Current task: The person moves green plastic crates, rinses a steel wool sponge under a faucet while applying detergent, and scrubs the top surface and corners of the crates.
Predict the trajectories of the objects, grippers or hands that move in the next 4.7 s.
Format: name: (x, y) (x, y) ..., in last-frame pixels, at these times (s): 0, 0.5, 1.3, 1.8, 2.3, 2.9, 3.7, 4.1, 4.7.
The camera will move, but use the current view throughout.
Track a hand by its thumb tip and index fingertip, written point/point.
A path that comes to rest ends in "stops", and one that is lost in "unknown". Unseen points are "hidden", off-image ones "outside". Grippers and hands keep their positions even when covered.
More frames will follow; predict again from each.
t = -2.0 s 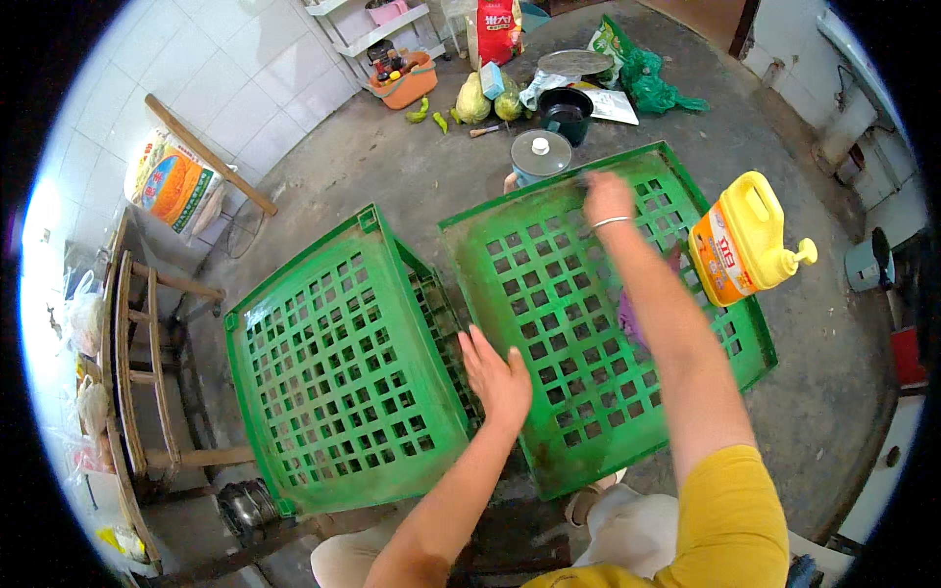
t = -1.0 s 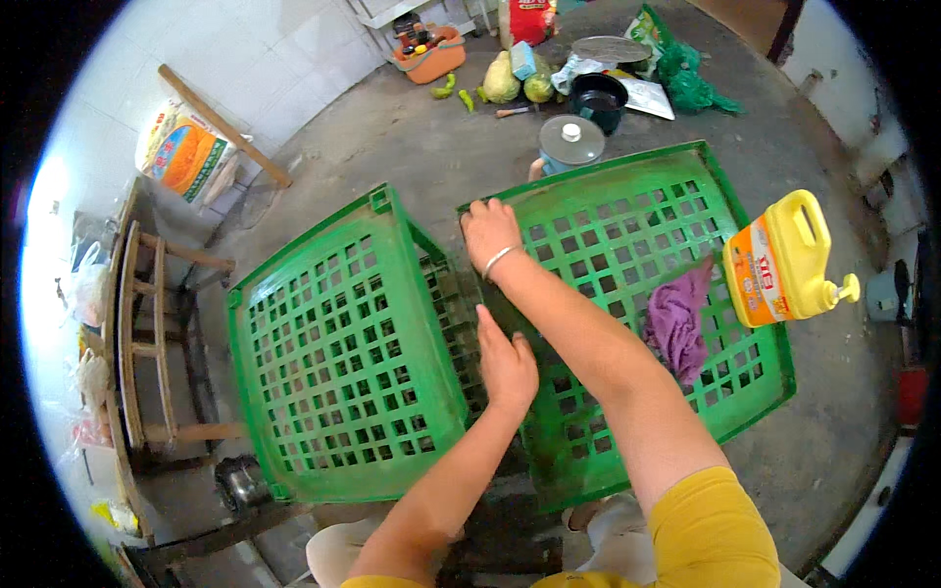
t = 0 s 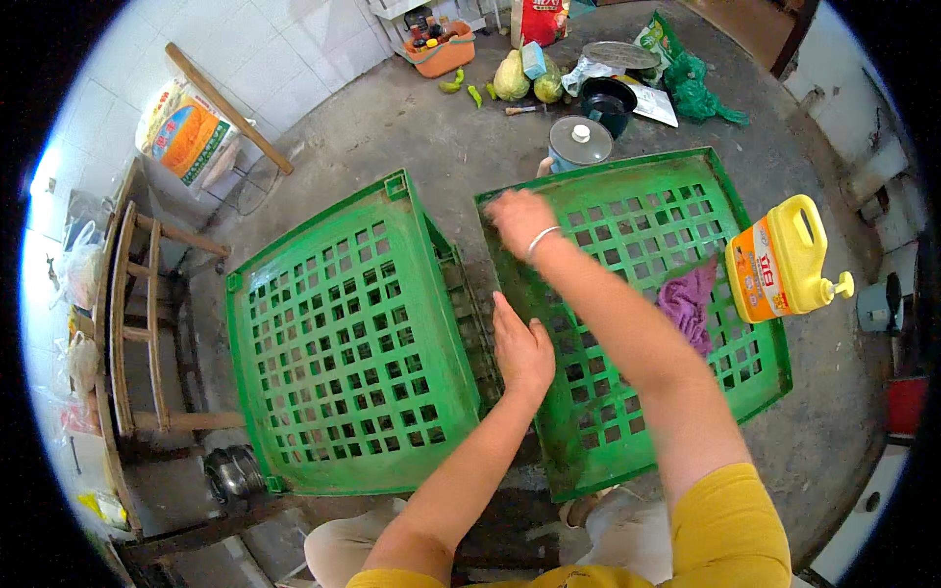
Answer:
steel wool scrubber: (493, 207) (586, 182) (677, 348) (769, 307) (747, 272) (776, 286) (633, 300) (597, 216) (591, 192)
left hand: (531, 321)/(492, 297) (529, 321)/(491, 298) (525, 308)/(491, 288) (752, 276)/(753, 230) (749, 275)/(722, 245) (778, 296)/(775, 266) (629, 301)/(606, 273) (539, 316)/(513, 274) unknown
right hand: (505, 220)/(498, 211) (579, 195)/(577, 194) (684, 345)/(680, 334) (786, 321)/(774, 300) (826, 305)/(841, 275) (817, 301)/(829, 261) (644, 325)/(631, 306) (602, 224)/(612, 211) (595, 202)/(593, 198)

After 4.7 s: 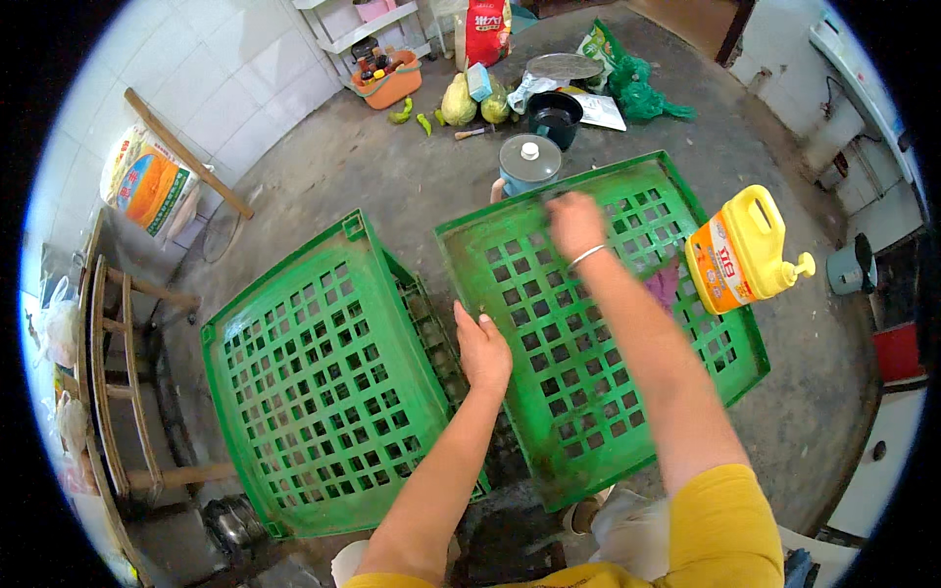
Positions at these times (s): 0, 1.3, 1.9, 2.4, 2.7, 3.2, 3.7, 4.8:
steel wool scrubber: (553, 206) (516, 208) (486, 303) (482, 298) (459, 226) (506, 325) (495, 313) (501, 347)
right hand: (558, 216)/(555, 212) (516, 226)/(511, 217) (497, 325)/(483, 317) (487, 315)/(484, 308) (461, 250)/(460, 245) (505, 351)/(504, 348) (503, 332)/(499, 326) (508, 366)/(500, 362)

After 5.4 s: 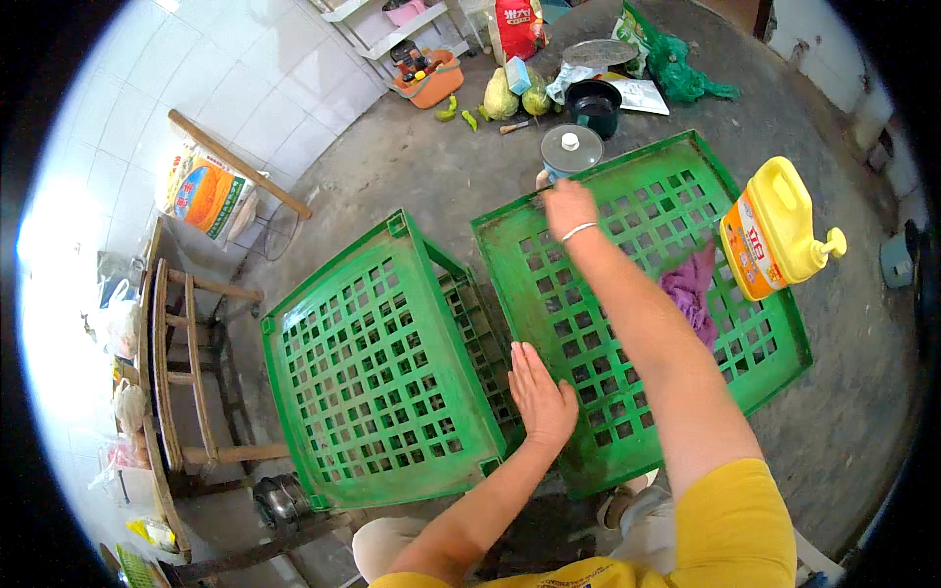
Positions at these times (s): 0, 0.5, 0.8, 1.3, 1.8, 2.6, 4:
steel wool scrubber: (543, 197) (491, 230) (500, 250) (493, 226) (493, 229) (682, 151) (577, 183)
right hand: (542, 208)/(542, 208) (501, 234)/(498, 232) (512, 267)/(507, 262) (502, 242)/(495, 238) (506, 237)/(498, 233) (686, 161)/(687, 158) (581, 194)/(583, 191)

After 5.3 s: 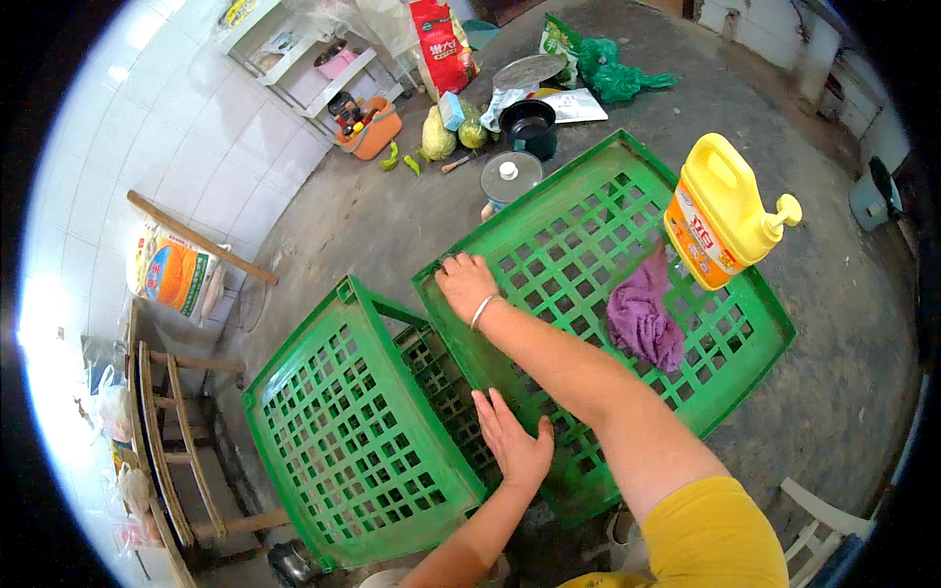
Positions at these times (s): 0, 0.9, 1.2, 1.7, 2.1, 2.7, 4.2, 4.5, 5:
steel wool scrubber: (444, 266) (570, 171) (492, 221) (550, 191) (439, 278) (503, 249) (433, 273) (502, 224) (446, 299)
right hand: (457, 273)/(459, 271) (571, 181)/(566, 174) (496, 228)/(496, 225) (547, 207)/(547, 204) (447, 297)/(448, 294) (515, 253)/(518, 248) (439, 286)/(437, 279) (495, 243)/(499, 239) (460, 313)/(460, 310)

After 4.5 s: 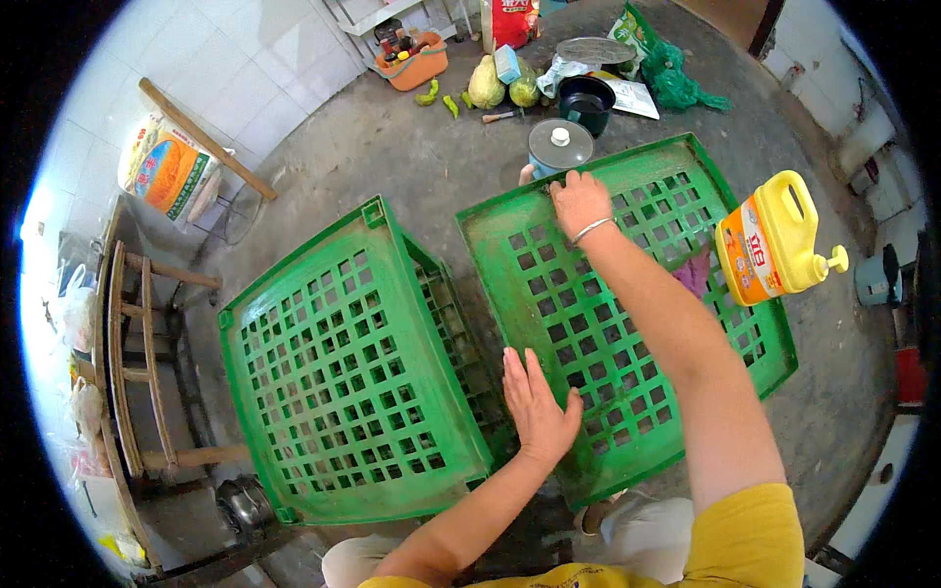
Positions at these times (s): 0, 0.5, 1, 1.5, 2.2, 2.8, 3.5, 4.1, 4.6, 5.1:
steel wool scrubber: (560, 184) (484, 244) (484, 250) (476, 218) (498, 225) (602, 385) (592, 424) (580, 422) (639, 463) (644, 429)
green plastic crate with raised rim: (625, 306) (625, 306) (625, 306) (625, 306) (625, 306) (625, 306) (625, 306) (625, 306) (640, 313) (634, 334)
green plastic crate with corner sockets: (343, 370) (343, 370) (343, 370) (343, 370) (343, 370) (343, 370) (334, 379) (293, 355) stops
left hand: (569, 392)/(525, 352) (571, 391)/(528, 351) (571, 391)/(527, 352) (569, 389)/(527, 350) (558, 390)/(522, 352) (571, 454)/(540, 420) (477, 457)/(478, 457) (373, 451)/(378, 452) (572, 440)/(533, 423) (514, 439)/(497, 411)
right hand: (548, 201)/(552, 198) (496, 263)/(495, 259) (494, 261)/(490, 258) (482, 239)/(481, 237) (503, 240)/(503, 238) (600, 392)/(603, 367) (583, 423)/(587, 401) (574, 410)/(577, 387) (648, 449)/(647, 426) (645, 424)/(645, 401)

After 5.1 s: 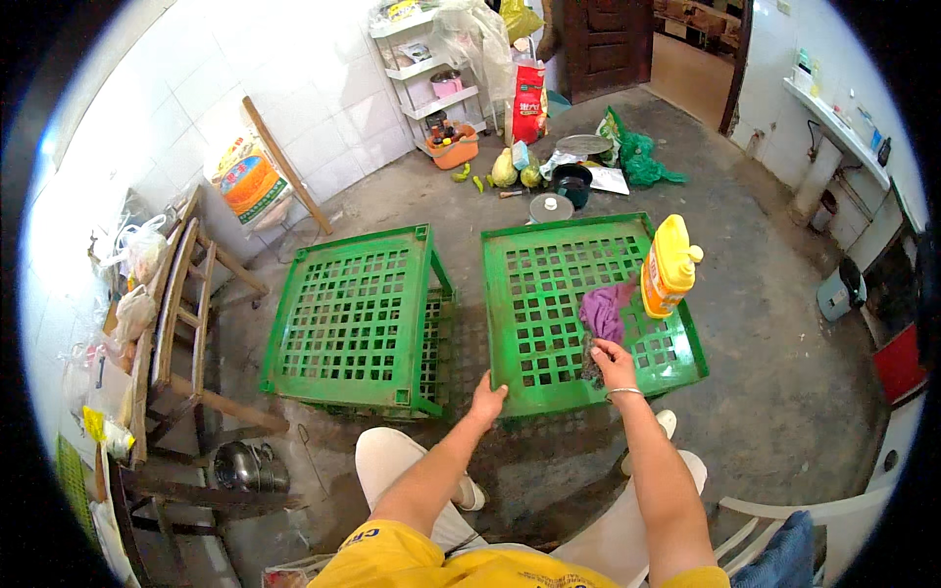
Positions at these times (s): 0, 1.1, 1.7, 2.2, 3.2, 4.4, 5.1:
steel wool scrubber: (593, 359) (493, 365) (491, 342) (495, 257) (489, 314) (488, 269) (490, 383)
left hand: (503, 386)/(492, 368) (478, 380)/(475, 378) (479, 383)/(476, 379) (478, 384)/(476, 381) (475, 386)/(477, 385) (476, 388)/(477, 387) (471, 379)/(472, 379)
right hand: (591, 350)/(592, 341) (498, 373)/(492, 362) (496, 347)/(496, 344) (498, 268)/(497, 267) (499, 319)/(496, 315) (489, 280)/(491, 280) (493, 393)/(491, 390)

